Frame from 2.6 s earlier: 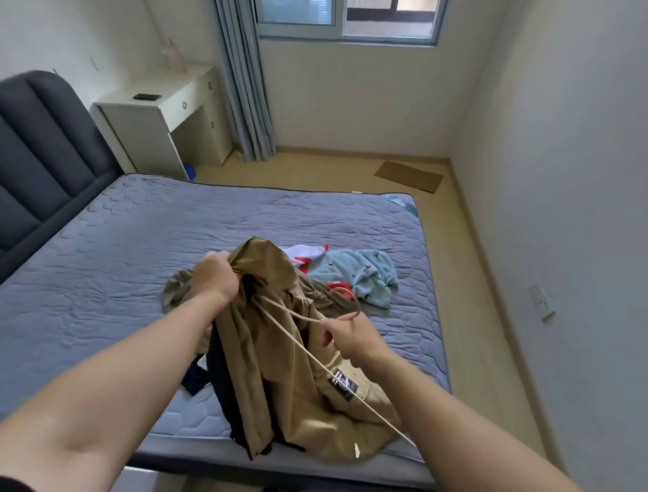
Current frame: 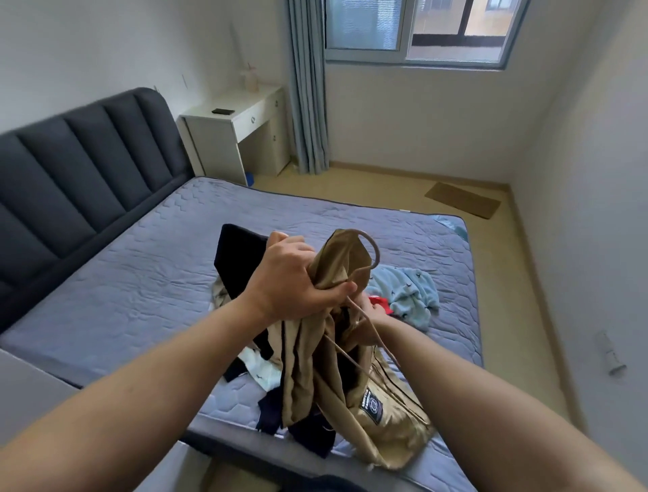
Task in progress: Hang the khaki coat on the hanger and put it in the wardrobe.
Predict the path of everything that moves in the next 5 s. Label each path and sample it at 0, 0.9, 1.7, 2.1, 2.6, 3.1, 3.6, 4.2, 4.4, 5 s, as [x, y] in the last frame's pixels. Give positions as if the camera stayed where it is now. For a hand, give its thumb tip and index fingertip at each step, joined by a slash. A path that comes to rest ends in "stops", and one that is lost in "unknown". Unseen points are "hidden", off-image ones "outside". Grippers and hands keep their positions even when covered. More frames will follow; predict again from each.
khaki coat with black sleeves: [319, 350] [300, 326] [296, 310] [294, 297] [311, 277] [307, 308] [260, 425] hidden hidden hidden
pale pink wire hanger: [362, 320] [297, 271] [287, 244] [292, 229] [307, 204] [323, 220] [186, 286] hidden hidden hidden
left hand: [351, 280]/[310, 284] [284, 228]/[255, 239] [277, 212]/[244, 230] [296, 202]/[269, 230] [306, 195]/[288, 224] [325, 225]/[304, 242] [202, 327]/[183, 359] unknown
right hand: [343, 331]/[356, 292] [382, 315]/[392, 321] [372, 239]/[375, 256] [334, 228]/[340, 241] [374, 242]/[375, 244] [351, 207]/[350, 216] [207, 326]/[227, 342] unknown

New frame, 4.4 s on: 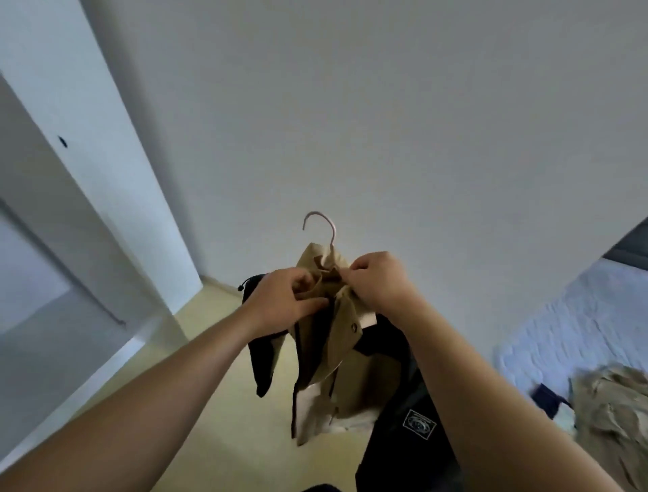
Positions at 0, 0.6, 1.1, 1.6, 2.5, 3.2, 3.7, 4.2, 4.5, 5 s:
khaki coat with black sleeves: [339, 365] [179, 366] [10, 345] outside outside outside outside outside outside outside
pale pink wire hanger: [332, 249] [118, 275] outside outside outside outside outside outside outside outside
left hand: [327, 299]/[314, 296] [113, 303]/[118, 302] outside outside outside outside outside outside outside outside
right hand: [342, 269]/[346, 286] [142, 286]/[142, 298] outside outside outside outside outside outside outside outside

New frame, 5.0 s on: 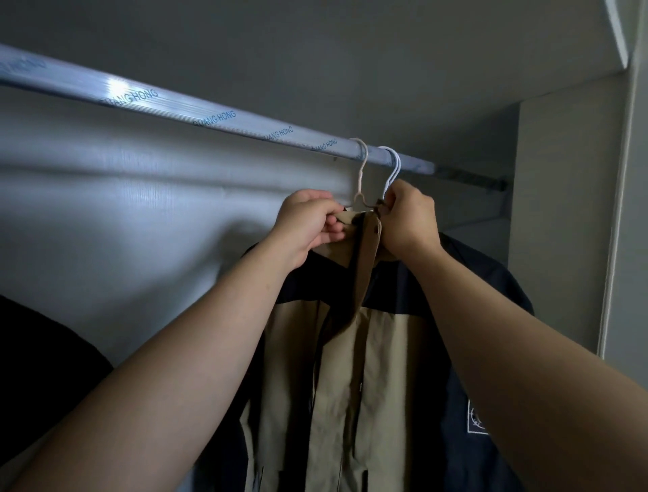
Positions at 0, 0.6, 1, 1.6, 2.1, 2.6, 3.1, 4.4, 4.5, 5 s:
khaki coat with black sleeves: [359, 360] [358, 383] [358, 383] [353, 426] [368, 441] [371, 458] [376, 462] [364, 460] [366, 459] [364, 451]
left hand: [340, 209]/[336, 199] [329, 291]/[306, 255] [314, 442]/[302, 432] outside outside outside outside outside outside outside
right hand: [393, 210]/[390, 211] [386, 294]/[396, 297] outside outside outside outside outside outside outside outside

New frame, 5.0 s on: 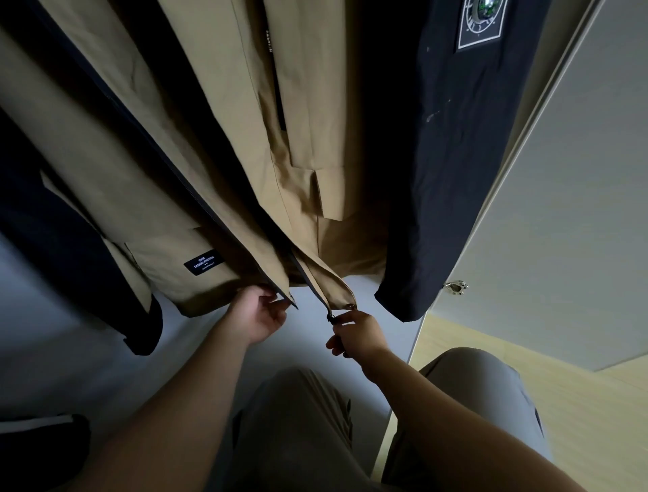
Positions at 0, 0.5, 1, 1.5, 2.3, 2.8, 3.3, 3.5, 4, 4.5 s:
khaki coat with black sleeves: [278, 147] [273, 158] [271, 161] [269, 163] [262, 170] [262, 172] [263, 172] [266, 172] [266, 176] [256, 176]
left hand: [273, 298]/[284, 295] [304, 322]/[299, 319] [311, 312]/[304, 308] [307, 307]/[301, 311] [296, 313]/[296, 319] [295, 306]/[297, 314] [299, 310]/[298, 320] [297, 312]/[294, 326] [299, 328]/[293, 335] [290, 328]/[291, 318]
right hand: [340, 328]/[333, 324] [336, 330]/[329, 324] [319, 341]/[315, 340] [313, 331]/[309, 342] [309, 324]/[306, 331] [306, 321]/[303, 328] [305, 319]/[300, 324] [301, 321]/[297, 327] [301, 327]/[302, 332] [296, 328]/[294, 343]

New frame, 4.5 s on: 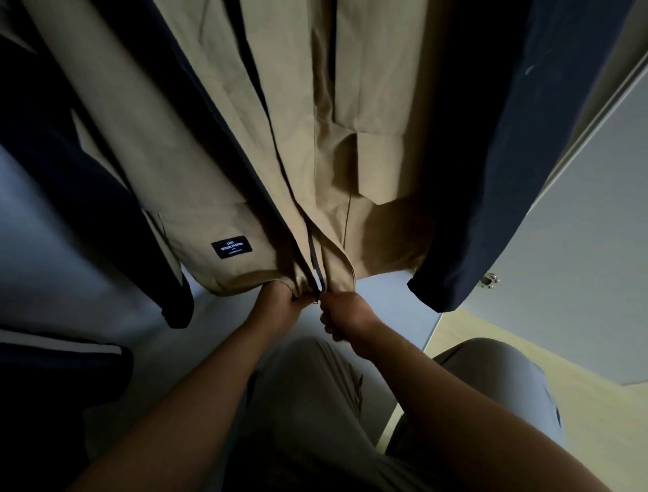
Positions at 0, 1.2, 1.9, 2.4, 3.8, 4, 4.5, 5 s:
khaki coat with black sleeves: [299, 137] [296, 105] [292, 95] [302, 56] outside outside outside outside
left hand: [314, 297]/[316, 287] [310, 266]/[307, 268] [313, 237]/[307, 248] [310, 181]/[303, 187] outside outside outside outside
right hand: [321, 298]/[318, 312] [311, 254]/[310, 269] [316, 215]/[311, 246] [312, 152]/[296, 189] outside outside unknown

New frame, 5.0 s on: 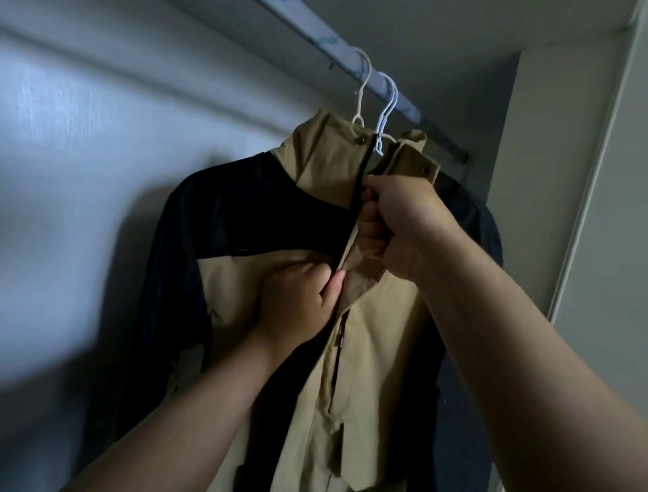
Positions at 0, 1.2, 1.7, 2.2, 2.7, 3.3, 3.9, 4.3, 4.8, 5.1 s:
khaki coat with black sleeves: [324, 314] [317, 299] [316, 294] [314, 291] [310, 307] [311, 323] [303, 362] [300, 376] [298, 385] [299, 388]
left hand: [337, 268]/[316, 295] [339, 142]/[332, 138] [354, 148]/[339, 139] [345, 149]/[343, 152] [341, 162]/[336, 126] [290, 458]/[274, 450] outside outside outside outside
right hand: [365, 195]/[374, 195] [367, 147]/[358, 121] [352, 140]/[359, 125] [368, 148]/[361, 147] [370, 177]/[387, 153] outside/[306, 488] outside outside outside outside

